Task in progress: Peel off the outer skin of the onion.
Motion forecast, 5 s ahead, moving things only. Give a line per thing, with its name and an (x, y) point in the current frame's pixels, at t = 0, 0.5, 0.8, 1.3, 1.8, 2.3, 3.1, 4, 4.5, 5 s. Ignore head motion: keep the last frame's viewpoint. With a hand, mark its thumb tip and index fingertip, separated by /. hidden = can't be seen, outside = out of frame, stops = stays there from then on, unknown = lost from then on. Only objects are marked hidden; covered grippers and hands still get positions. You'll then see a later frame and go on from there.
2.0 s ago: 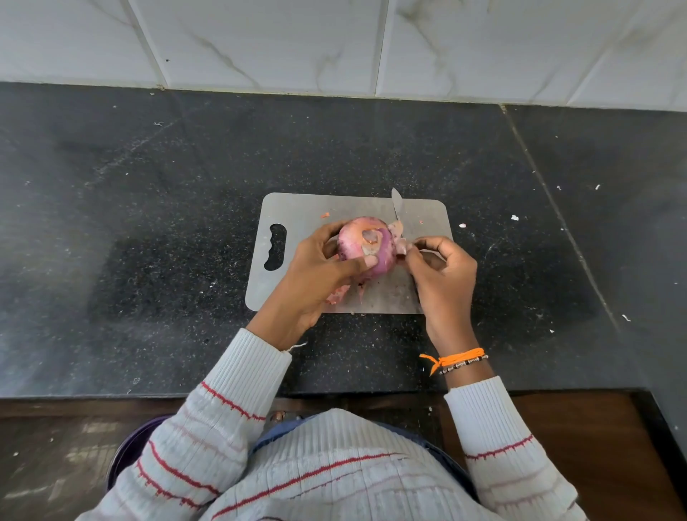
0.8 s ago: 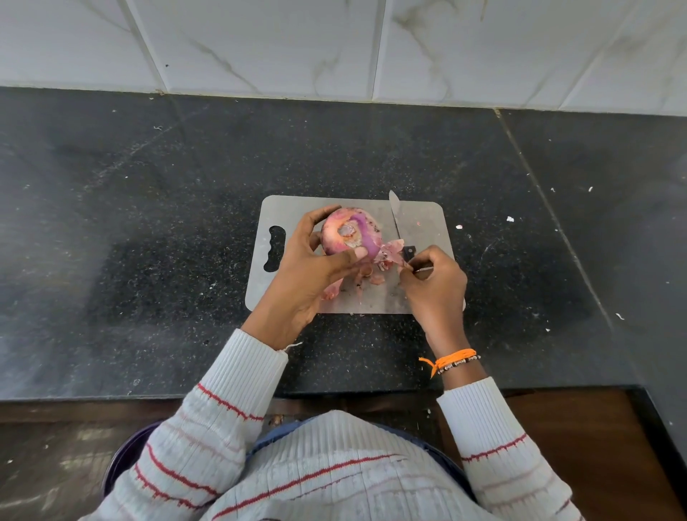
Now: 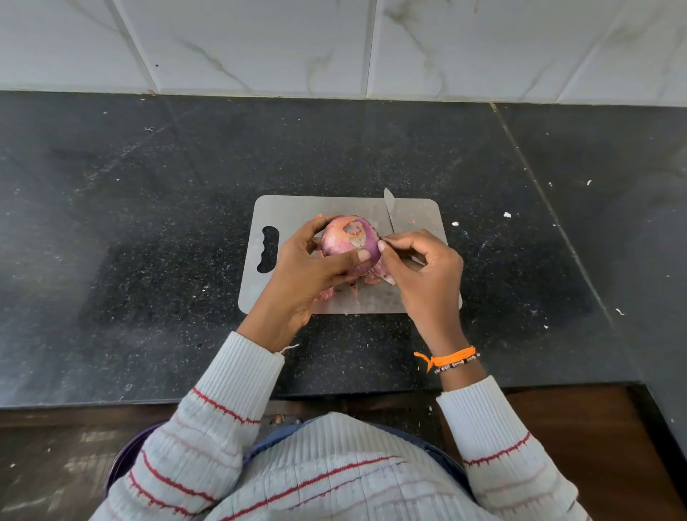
red onion: (350, 244) (355, 246) (357, 245) (356, 243) (354, 245) (351, 247) (357, 249) (360, 244) (362, 247) (363, 249)
right hand: (385, 244)/(383, 244) (388, 238)/(386, 236) (389, 238)/(389, 239) (406, 238)/(391, 245) (398, 250)/(400, 246) (378, 245)/(382, 240) (384, 240)/(387, 241) (406, 260)/(404, 258) (391, 238)/(391, 231) (394, 241)/(393, 241)

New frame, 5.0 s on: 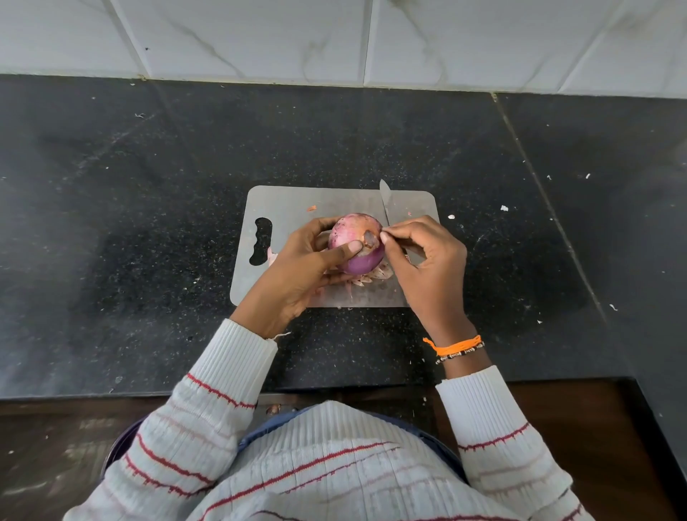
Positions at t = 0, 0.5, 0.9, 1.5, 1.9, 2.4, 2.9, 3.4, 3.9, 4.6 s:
left hand: (361, 246)/(353, 222) (353, 245)/(350, 225) (365, 258)/(353, 230) (348, 238)/(347, 219) (351, 243)/(347, 219) (355, 251)/(347, 223) (357, 253)/(347, 222) (358, 253)/(348, 226) (357, 250)/(347, 228) (352, 249)/(345, 225)
right hand: (388, 234)/(387, 235) (384, 234)/(383, 228) (385, 234)/(382, 232) (405, 250)/(402, 245) (370, 226)/(374, 218) (384, 236)/(380, 230) (379, 237)/(378, 231) (380, 237)/(379, 237) (382, 232)/(382, 227) (390, 239)/(381, 228)

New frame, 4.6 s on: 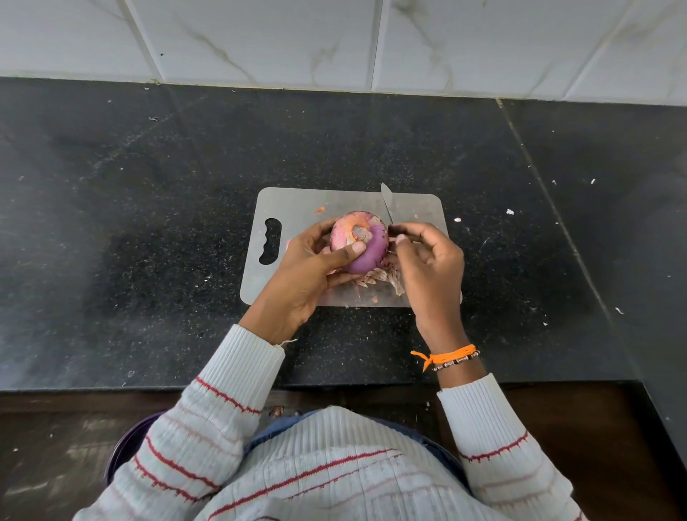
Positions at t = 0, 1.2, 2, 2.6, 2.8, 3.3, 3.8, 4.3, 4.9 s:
left hand: (361, 248)/(353, 225) (366, 251)/(358, 230) (362, 239)/(350, 222) (369, 238)/(360, 224) (372, 240)/(363, 226) (370, 240)/(356, 225) (371, 243)/(360, 231) (369, 239)/(359, 228) (356, 236)/(356, 226)

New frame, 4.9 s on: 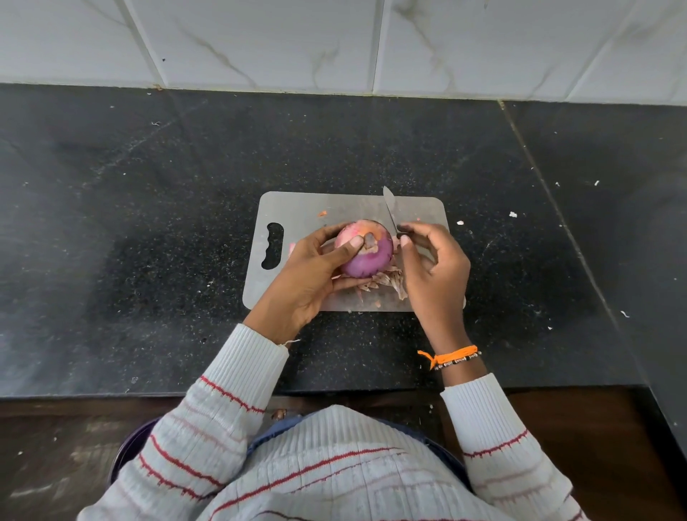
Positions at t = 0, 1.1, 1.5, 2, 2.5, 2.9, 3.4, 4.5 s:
left hand: (359, 241)/(358, 230) (365, 238)/(360, 232) (371, 240)/(363, 231) (365, 243)/(362, 231) (366, 245)/(368, 223) (380, 250)/(367, 221) (384, 257)/(370, 228) (373, 262)/(368, 225)
right hand: (407, 239)/(401, 225) (391, 244)/(391, 235) (394, 244)/(392, 239) (400, 242)/(401, 239) (411, 250)/(407, 246) (391, 235)/(394, 221) (398, 236)/(396, 234) (415, 232)/(414, 231)

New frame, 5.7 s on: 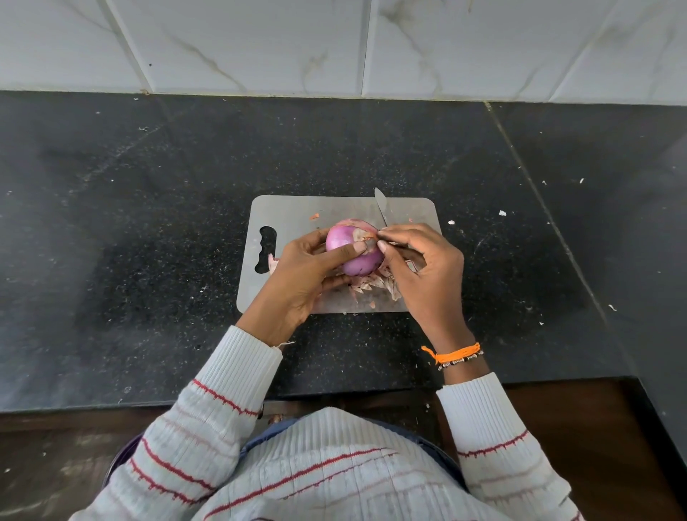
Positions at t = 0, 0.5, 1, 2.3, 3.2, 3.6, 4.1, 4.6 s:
left hand: (364, 246)/(355, 234) (365, 248)/(357, 241) (372, 249)/(358, 241) (370, 258)/(368, 240) (368, 247)/(362, 238) stops
right hand: (385, 241)/(382, 233) (393, 240)/(387, 236) (391, 244)/(388, 239) (394, 231)/(392, 235) (386, 239)/(389, 238) (399, 248)/(399, 240) (385, 241)/(384, 241) (401, 252)/(404, 253)

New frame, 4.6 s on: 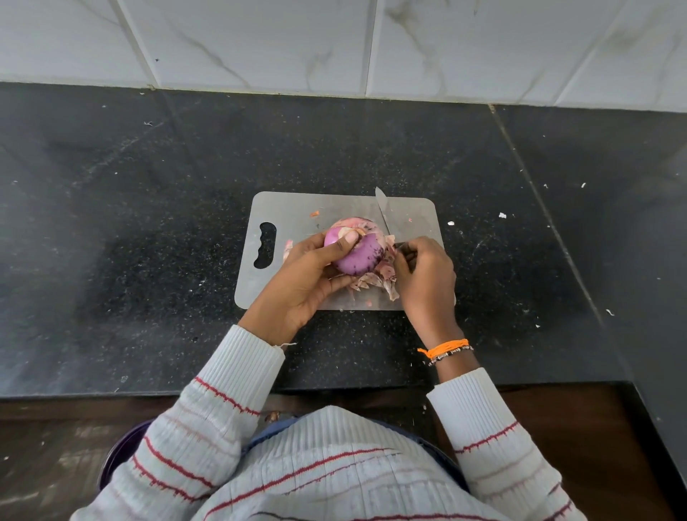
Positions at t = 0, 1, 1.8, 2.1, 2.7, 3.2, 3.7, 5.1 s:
left hand: (355, 239)/(355, 239) (358, 245)/(353, 236) (355, 240)/(344, 234) (370, 266)/(355, 234) (371, 278)/(365, 228) (370, 280)/(366, 227) (361, 281)/(358, 222) (358, 273)/(345, 224)
right hand: (399, 251)/(402, 252) (387, 240)/(383, 239) (402, 248)/(397, 243) (386, 240)/(381, 230) (384, 245)/(383, 244) (389, 239)/(389, 240) (402, 252)/(402, 248) (370, 244)/(371, 237)

